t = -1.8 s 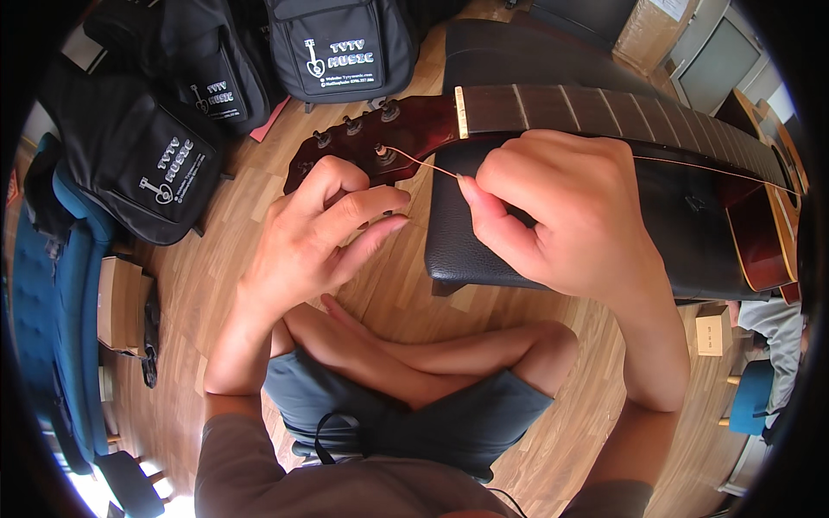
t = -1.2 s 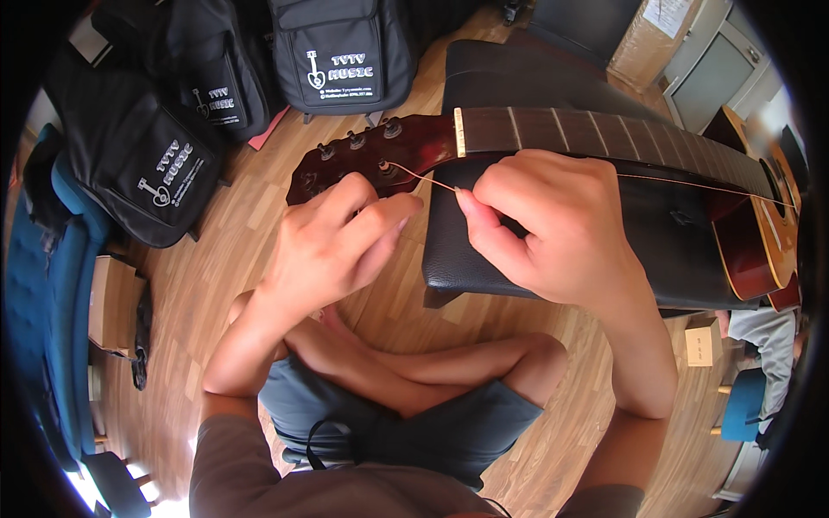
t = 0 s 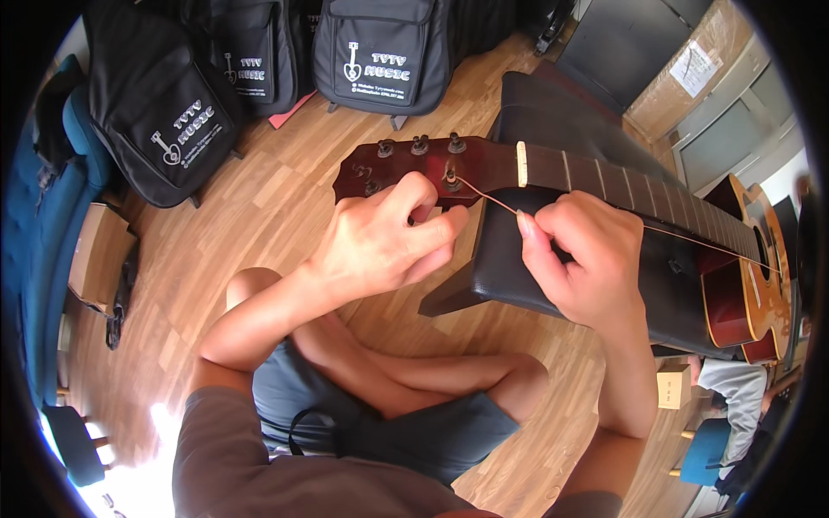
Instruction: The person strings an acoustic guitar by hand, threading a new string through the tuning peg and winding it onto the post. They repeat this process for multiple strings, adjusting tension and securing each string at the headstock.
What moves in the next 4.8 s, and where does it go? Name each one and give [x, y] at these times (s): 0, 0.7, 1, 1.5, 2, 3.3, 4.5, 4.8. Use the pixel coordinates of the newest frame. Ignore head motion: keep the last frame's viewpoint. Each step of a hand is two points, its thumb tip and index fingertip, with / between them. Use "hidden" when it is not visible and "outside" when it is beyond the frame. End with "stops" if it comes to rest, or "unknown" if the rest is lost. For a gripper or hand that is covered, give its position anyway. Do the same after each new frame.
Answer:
left hand: [445, 229]/[450, 220] [451, 222]/[437, 212] [442, 234]/[452, 215] [444, 219]/[451, 208] [442, 229]/[435, 216] [451, 215]/[457, 164] [459, 262]/[424, 224] [444, 233]/[421, 221]

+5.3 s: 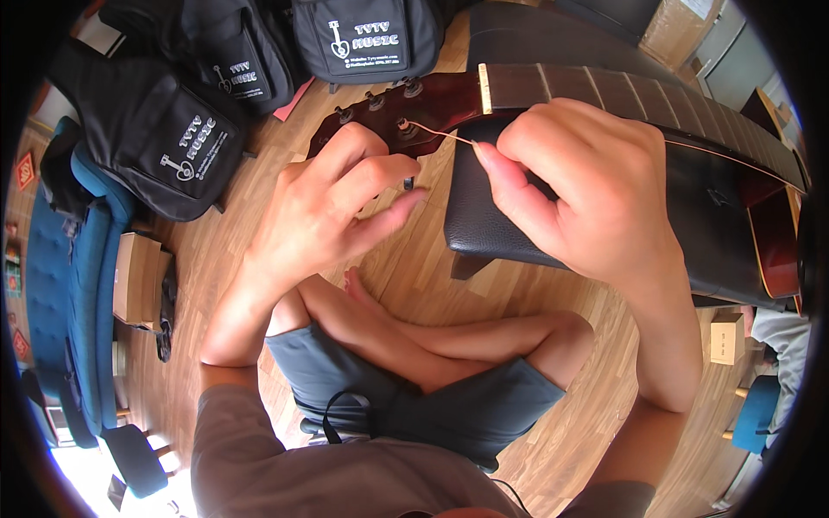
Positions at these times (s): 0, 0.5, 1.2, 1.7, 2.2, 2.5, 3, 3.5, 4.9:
left hand: [417, 194]/[409, 169] [415, 177]/[425, 157] [428, 178]/[406, 159] [426, 193]/[404, 176] [416, 176]/[415, 158] [424, 192]/[403, 173] [413, 197]/[424, 176] [422, 188]/[394, 176] [424, 183]/[394, 177]

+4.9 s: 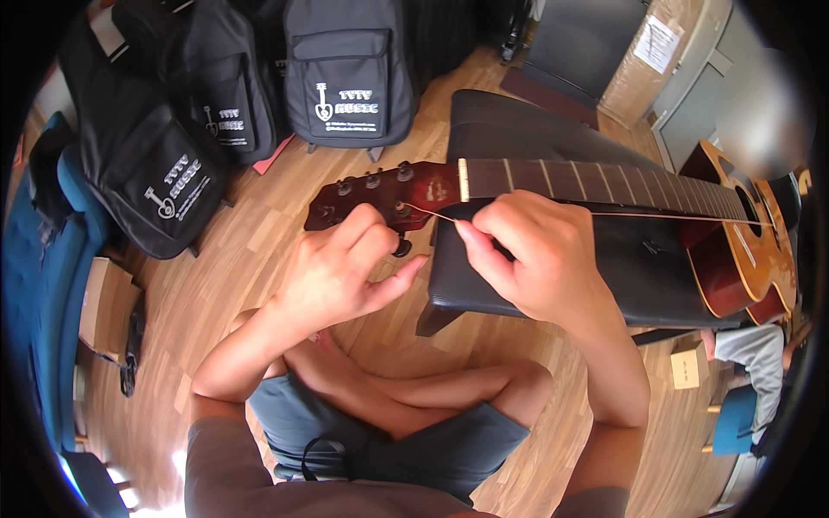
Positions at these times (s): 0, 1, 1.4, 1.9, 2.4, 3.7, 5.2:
bronze guitar string: [602, 215] [603, 212] [595, 212] [589, 213] [587, 213] [583, 213] [601, 221]
left hand: [405, 253]/[383, 247] [407, 255]/[386, 247] [406, 260]/[402, 238] [403, 217]/[398, 194] [373, 220]/[396, 193] [378, 237]/[401, 199] [396, 268]/[403, 248]

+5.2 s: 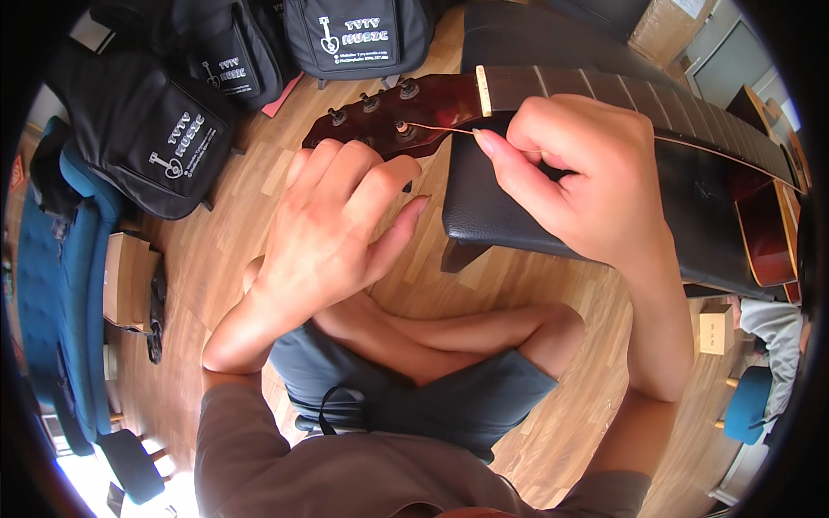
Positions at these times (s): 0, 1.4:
left hand: [406, 194]/[411, 168] [420, 196]/[397, 185]

